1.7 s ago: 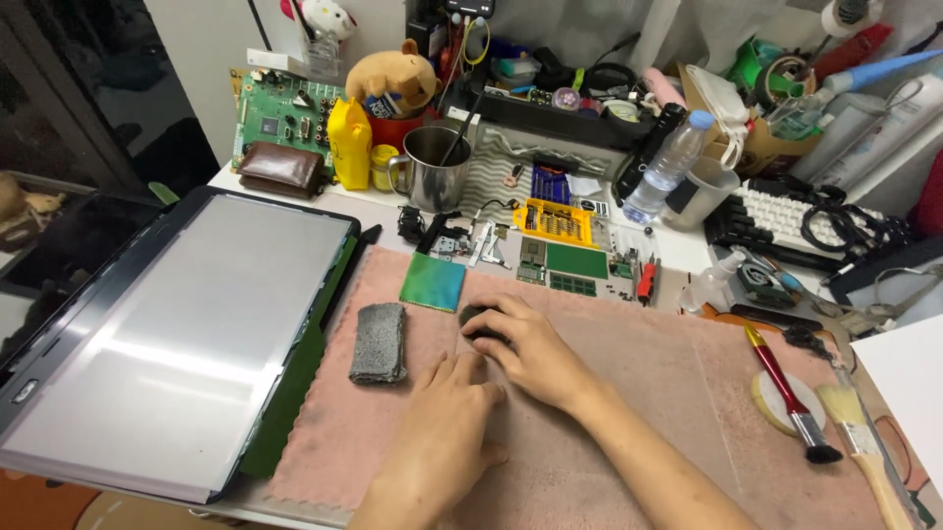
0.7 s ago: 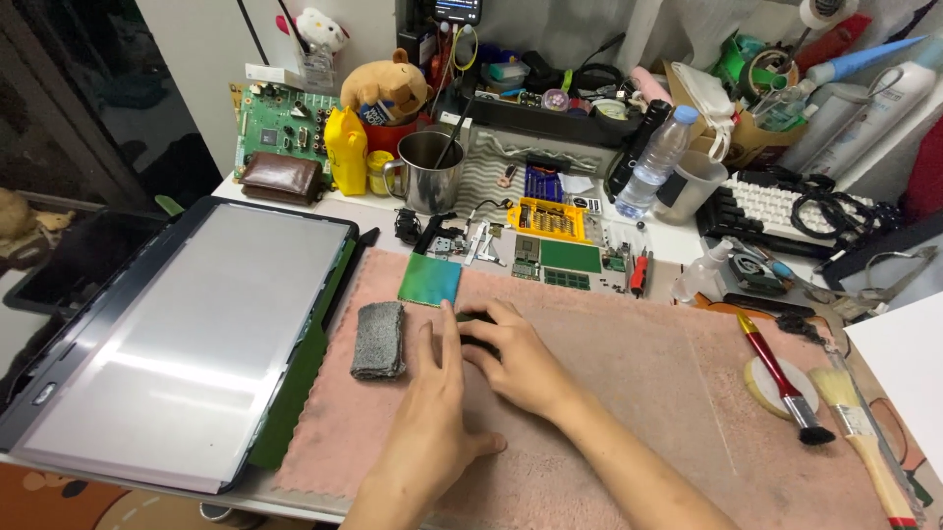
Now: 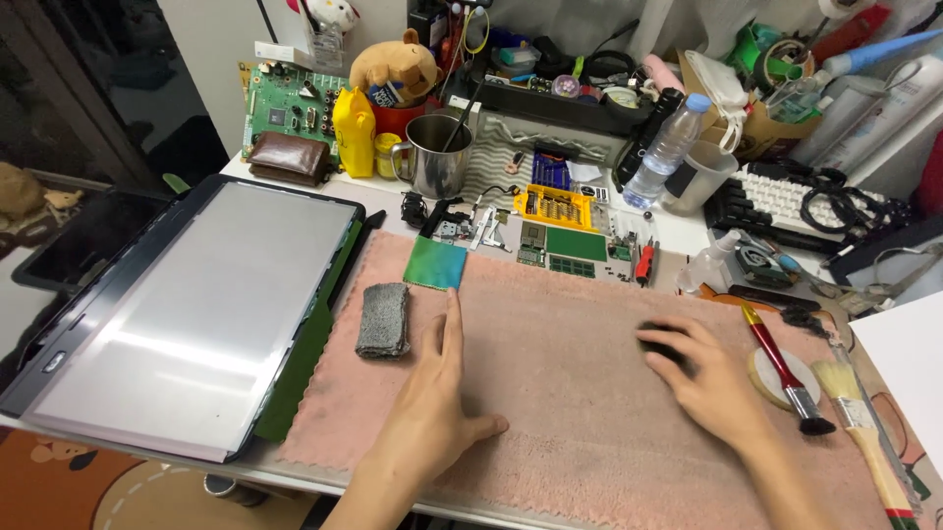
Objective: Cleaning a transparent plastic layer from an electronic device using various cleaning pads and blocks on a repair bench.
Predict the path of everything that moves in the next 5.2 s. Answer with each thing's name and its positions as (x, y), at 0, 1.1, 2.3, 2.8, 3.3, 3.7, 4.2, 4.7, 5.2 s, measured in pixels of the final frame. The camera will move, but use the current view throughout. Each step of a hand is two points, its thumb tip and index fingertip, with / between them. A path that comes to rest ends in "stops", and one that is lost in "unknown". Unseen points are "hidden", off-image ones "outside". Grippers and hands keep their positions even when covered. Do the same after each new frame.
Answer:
round black cleaning pad: (663, 342) (664, 363) (574, 369) (569, 372) (607, 401) (570, 409) (825, 427) (901, 425) (899, 431)
left hand: (505, 427)/(447, 287) (505, 431)/(442, 285) (506, 430)/(440, 288) (507, 429)/(438, 284) (480, 364)/(464, 303) (466, 351)/(455, 304) (472, 353)/(461, 300) unknown
right hand: (647, 357)/(635, 337) (647, 380)/(633, 356) (559, 387)/(542, 369) (555, 394)/(536, 372) (594, 424)/(574, 402) (552, 439)/(535, 411) (787, 447)/(774, 409) (857, 431)/(862, 397) (860, 421)/(858, 404)

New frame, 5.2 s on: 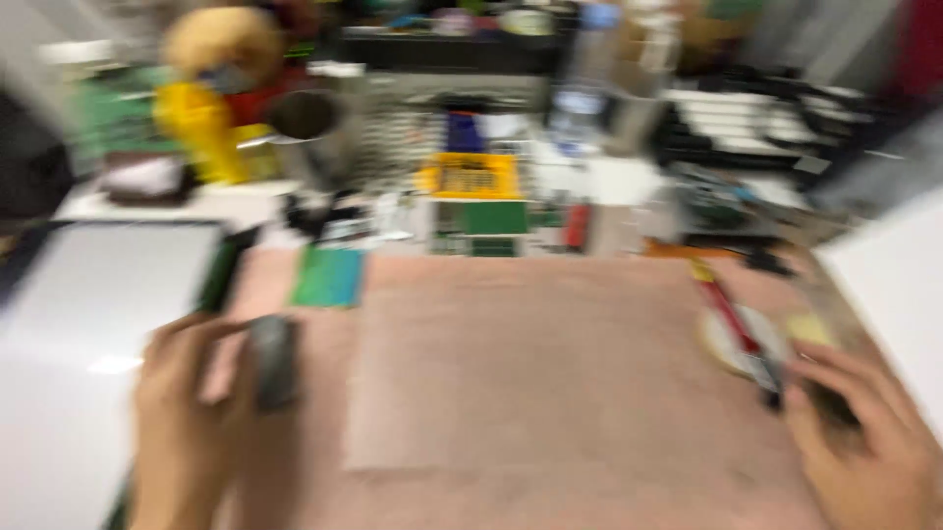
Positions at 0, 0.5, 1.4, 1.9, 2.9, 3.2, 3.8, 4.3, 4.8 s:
round black cleaning pad: (828, 403) hidden hidden (806, 387) stops
folded grey cloth: (271, 361) (230, 372) (470, 329) (670, 350) (700, 367) (706, 371) (711, 385) (376, 327) (361, 344)
left hand: (237, 353)/(237, 329) (235, 375)/(209, 326) (353, 400)/(341, 369) (349, 409)/(356, 373) (320, 402)/(321, 356) (330, 397)/(308, 337) (319, 396)/(319, 353) (319, 492)/(332, 428) (315, 509)/(308, 357)
right hand: (790, 384)/(787, 366) (490, 409)/(478, 400) (453, 351)/(477, 328) (660, 347)/(658, 344) (697, 361)/(712, 325) (703, 362)/(720, 324) (704, 371)/(712, 339) (390, 352)/(351, 288) (364, 361)/(336, 298)

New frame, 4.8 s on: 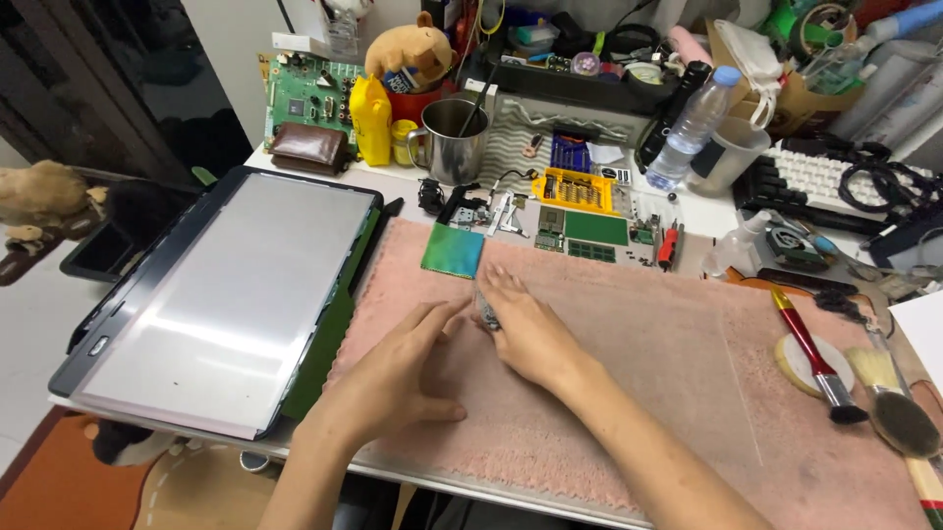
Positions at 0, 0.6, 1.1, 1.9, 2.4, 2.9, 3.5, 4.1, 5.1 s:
folded grey cloth: (488, 312) (481, 410) (530, 323) (521, 419) (561, 325) (552, 371) (599, 334) (591, 426) (621, 395)
left hand: (460, 422)/(472, 302) (457, 420)/(470, 303) (466, 417)/(478, 329) (476, 422)/(481, 355) (504, 420)/(497, 382) (527, 436)/(501, 420) (570, 436)/(555, 427) (576, 441)/(564, 374) (599, 444)/(594, 363)
right hand: (490, 326)/(476, 270) (499, 419)/(458, 360) (530, 343)/(500, 303) (541, 427)/(501, 364) (579, 352)/(539, 298) (569, 384)/(531, 327) (614, 365)/(576, 304) (610, 439)/(566, 371) (639, 407)/(593, 350)

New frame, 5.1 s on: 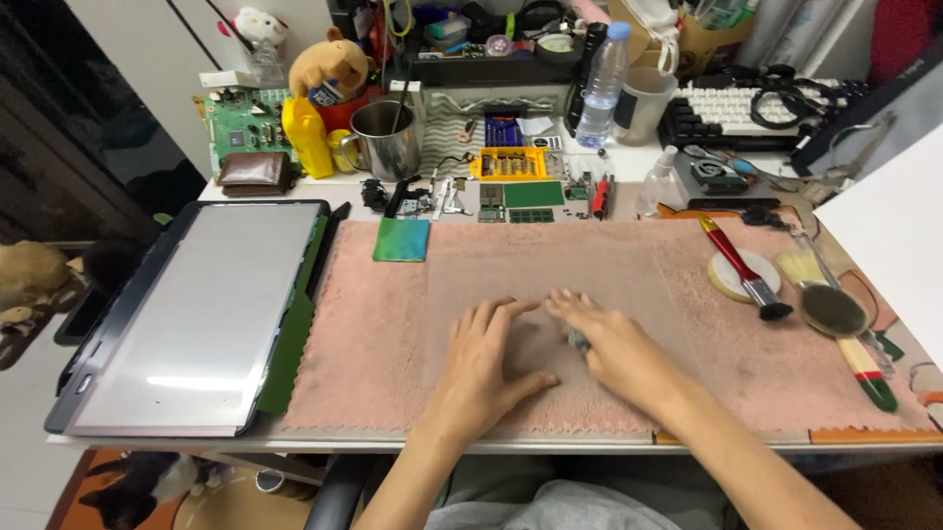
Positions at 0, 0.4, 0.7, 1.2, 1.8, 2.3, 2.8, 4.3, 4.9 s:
folded grey cloth: (578, 337) (610, 370) (585, 273) (638, 406) (624, 290) (672, 326) (666, 352) (517, 401) (412, 401)
left hand: (554, 380)/(536, 308) (553, 381)/(546, 312) (579, 381)/(570, 306) (582, 382)/(566, 299) (598, 381)/(579, 295) (599, 385)/(571, 291) (604, 386)/(547, 288) (410, 366)/(417, 323) (367, 362)/(376, 315)
right hand: (596, 345)/(545, 302) (639, 386)/(572, 338) (609, 284)/(563, 245) (679, 439)/(593, 370) (641, 307)/(593, 264) (694, 358)/(637, 300) (674, 368)/(634, 309) (497, 399)/(504, 338) (395, 413)/(384, 349)

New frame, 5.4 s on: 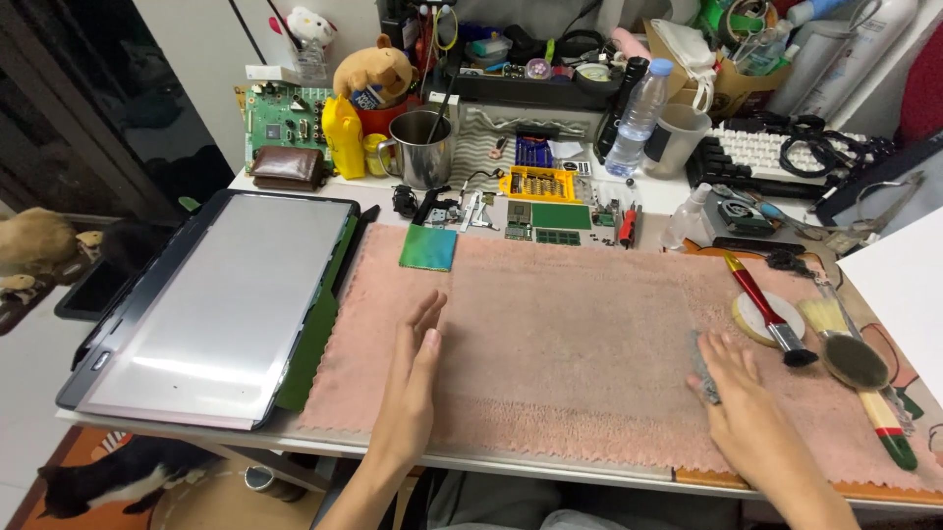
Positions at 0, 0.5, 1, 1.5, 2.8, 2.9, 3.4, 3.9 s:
folded grey cloth: (704, 371) (574, 387) (440, 380) (703, 342) (676, 337) (658, 330) (448, 318) (672, 306)
left hand: (433, 335)/(439, 294) (434, 333)/(445, 296) (399, 341)/(417, 301) (421, 339)/(429, 300) (446, 355)/(450, 322) (445, 356)/(451, 324) (416, 357)/(433, 345) (422, 351)/(440, 330)
right hand: (692, 383)/(703, 330) (556, 381)/(568, 331) (438, 387)/(429, 333) (695, 367)/(693, 309) (663, 347)/(678, 302) (641, 344)/(655, 305) (450, 336)/(446, 292) (658, 315)/(678, 279)

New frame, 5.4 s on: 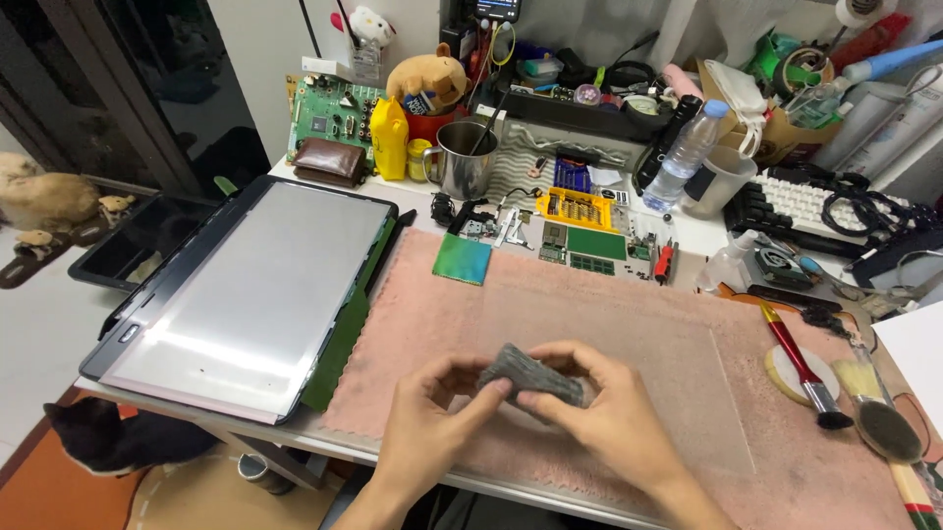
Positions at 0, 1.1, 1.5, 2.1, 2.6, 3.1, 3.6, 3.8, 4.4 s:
folded grey cloth: (530, 378) (497, 319) (493, 354) (483, 431) (530, 403) (524, 331) (532, 474) (562, 447) (560, 363)
left hand: (506, 385)/(507, 368) (478, 423)/(488, 388) (474, 421)/(476, 336) (456, 429)/(491, 352) (466, 440)/(489, 352) (486, 433)/(494, 368) (488, 430)/(495, 369) (493, 427)/(502, 365) (535, 441)/(541, 347)
right hand: (520, 399)/(521, 363) (517, 338)/(484, 287) (514, 368)/(476, 318) (513, 453)/(464, 390) (572, 419)/(496, 384) (550, 343)/(504, 306) (580, 484)/(505, 437) (618, 468)/(526, 417) (589, 375)/(539, 338)

